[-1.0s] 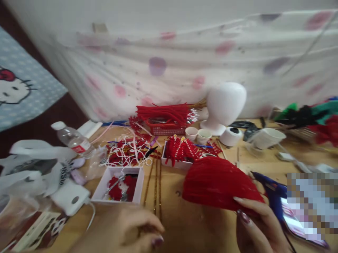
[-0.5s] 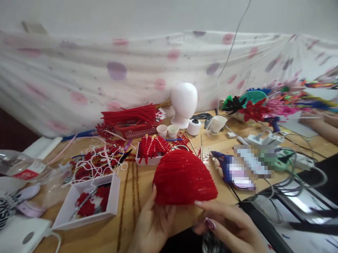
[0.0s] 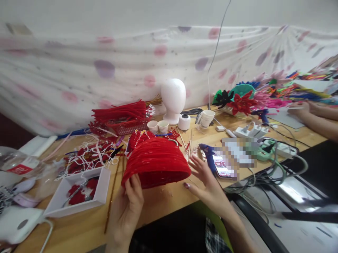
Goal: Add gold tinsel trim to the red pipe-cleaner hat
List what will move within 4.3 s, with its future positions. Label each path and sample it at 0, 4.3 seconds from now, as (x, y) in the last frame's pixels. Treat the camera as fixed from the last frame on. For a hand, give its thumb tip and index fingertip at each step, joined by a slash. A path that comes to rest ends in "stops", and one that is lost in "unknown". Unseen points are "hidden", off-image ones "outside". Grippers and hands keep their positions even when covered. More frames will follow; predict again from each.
red pipe-cleaner hat: (156, 163) (158, 171)
left hand: (135, 182)/(134, 168) (115, 147)/(131, 140)
right hand: (188, 180)/(191, 158) (171, 142)/(167, 142)

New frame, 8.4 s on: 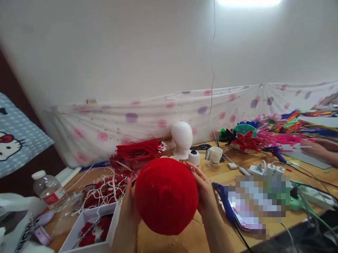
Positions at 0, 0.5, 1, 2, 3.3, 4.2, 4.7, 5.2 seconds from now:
red pipe-cleaner hat: (166, 196) (162, 202) (157, 196) (170, 221) (167, 226) (172, 227) stops
left hand: (135, 179)/(146, 178) (139, 179)/(145, 181) (136, 177)/(142, 175) (144, 191)/(153, 186) (140, 195)/(150, 191) (141, 201)/(148, 197) (142, 205)/(150, 201) (161, 222)/(159, 209)
right hand: (190, 168)/(186, 163) (185, 168)/(171, 164) (191, 163)/(176, 164) (186, 196)/(177, 186) (184, 218)/(184, 198) (189, 197)/(180, 185) (203, 203)/(193, 190) (203, 210)/(198, 218)

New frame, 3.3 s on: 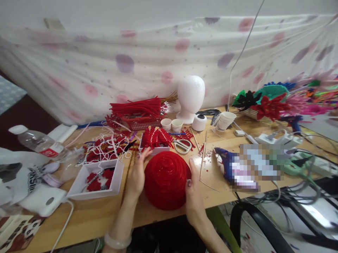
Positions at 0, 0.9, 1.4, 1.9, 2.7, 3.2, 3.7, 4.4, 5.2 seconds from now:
red pipe-cleaner hat: (167, 181) (173, 182) (173, 182) (173, 182) (173, 182) (173, 182) (172, 188) (172, 187) (172, 181)
left hand: (141, 157)/(151, 153) (142, 165)/(150, 159) (143, 167)/(152, 161) (164, 182)/(162, 171) (210, 205)/(199, 220) (133, 176)/(140, 193) (152, 157)/(162, 157) (153, 154)/(162, 159) (153, 154)/(162, 156)
right hand: (187, 180)/(188, 162) (197, 164)/(186, 151) (211, 169)/(198, 156) (210, 175)/(203, 181) (214, 207)/(220, 230) (217, 157)/(198, 159) (178, 192)/(189, 164) (173, 195)/(187, 161) (178, 188)/(185, 162)

